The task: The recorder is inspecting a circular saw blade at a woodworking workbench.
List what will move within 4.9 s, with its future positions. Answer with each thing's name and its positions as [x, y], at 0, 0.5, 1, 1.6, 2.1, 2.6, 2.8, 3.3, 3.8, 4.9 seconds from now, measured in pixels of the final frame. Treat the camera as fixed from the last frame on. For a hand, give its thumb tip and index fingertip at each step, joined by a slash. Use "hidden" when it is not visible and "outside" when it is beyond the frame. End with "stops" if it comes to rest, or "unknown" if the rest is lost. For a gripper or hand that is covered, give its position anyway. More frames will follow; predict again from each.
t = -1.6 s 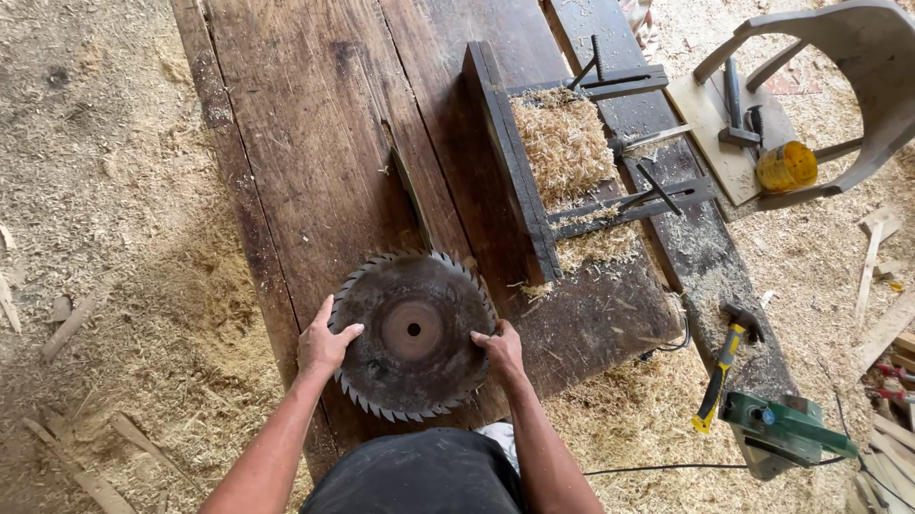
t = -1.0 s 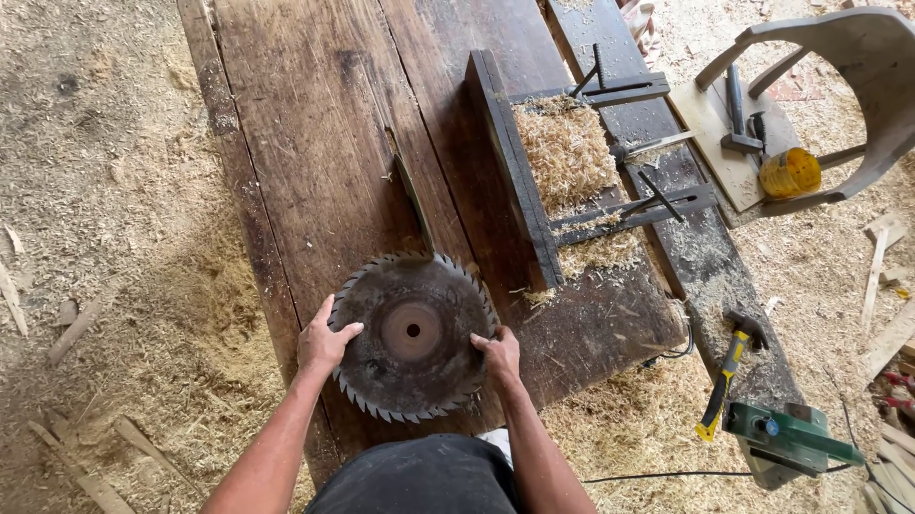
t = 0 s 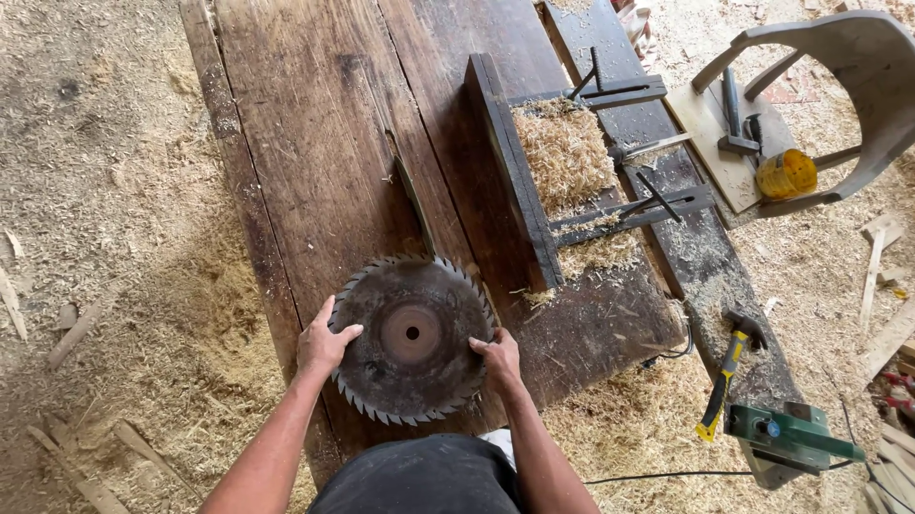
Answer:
left hand: [363, 329]/[329, 294] [363, 331]/[329, 297] [362, 342]/[330, 321] [364, 339]/[330, 322] [360, 337]/[327, 317] [356, 334]/[324, 312] [356, 335]/[323, 314] [358, 338]/[325, 315] [361, 338]/[326, 317] [353, 333]/[320, 312]

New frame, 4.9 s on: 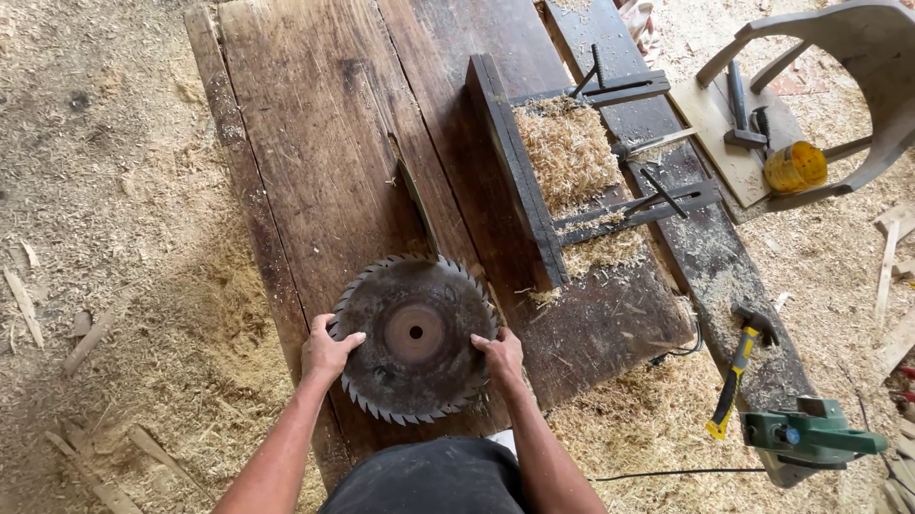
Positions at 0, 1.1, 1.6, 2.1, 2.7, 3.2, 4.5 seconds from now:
circular saw blade: [416, 333] [421, 338] [426, 354] [440, 341] [432, 331] stops
left hand: [363, 337]/[330, 316] [369, 344]/[336, 325] [372, 355]/[344, 352] [387, 346]/[346, 332] [379, 336]/[346, 314] stops
right hand: [474, 336]/[487, 335] [480, 340]/[492, 336] [490, 349]/[497, 349] [498, 343]/[504, 338] [490, 334]/[496, 332] stops

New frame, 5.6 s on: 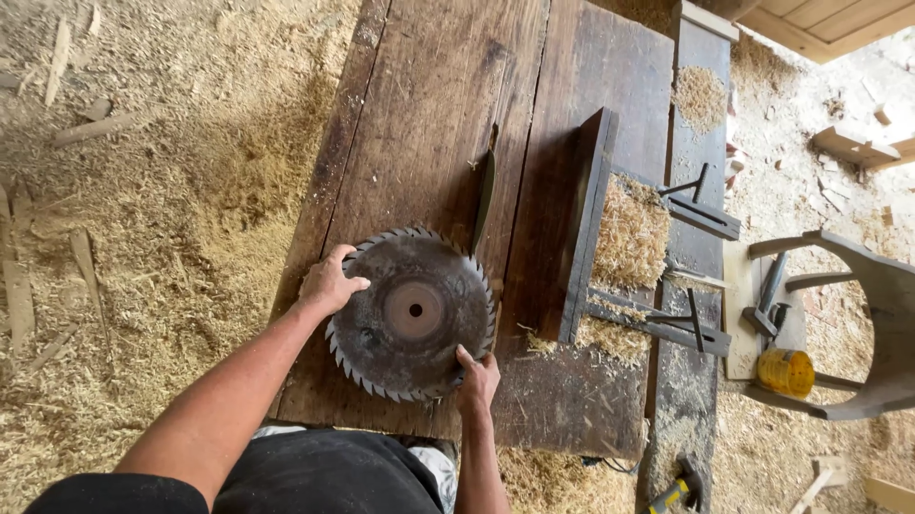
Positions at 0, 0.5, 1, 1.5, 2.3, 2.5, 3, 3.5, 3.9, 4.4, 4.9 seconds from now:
left hand: [369, 284]/[351, 248] [369, 280]/[352, 245] [368, 278]/[352, 242] [371, 275]/[353, 238] [371, 283]/[352, 246] [371, 283]/[353, 246] [371, 291]/[353, 255] [363, 296]/[344, 276] [365, 284]/[354, 246] stops
right hand: [462, 343]/[467, 343] [463, 341]/[468, 340] [463, 341]/[466, 344] [465, 338]/[469, 340] [465, 345]/[470, 347] [466, 345]/[470, 344] [467, 352]/[471, 351] [466, 361]/[472, 355] [466, 348]/[472, 346] stops

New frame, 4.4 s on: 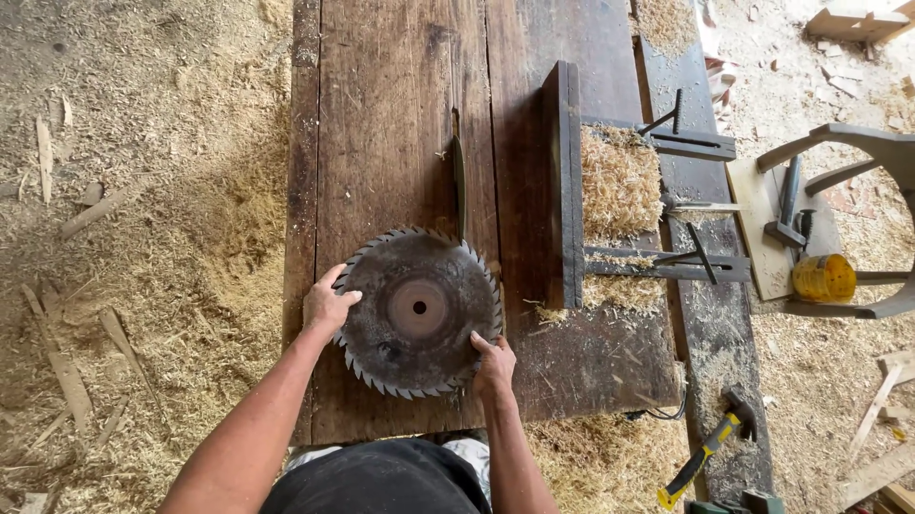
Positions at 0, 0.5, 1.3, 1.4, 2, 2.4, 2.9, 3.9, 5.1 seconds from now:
left hand: [360, 297]/[342, 264] [359, 298]/[342, 267] [360, 300]/[342, 269] [360, 301]/[343, 269] [359, 297]/[343, 266] [359, 301]/[342, 269] [360, 303]/[342, 271] [358, 314]/[336, 293] [360, 309]/[338, 289]

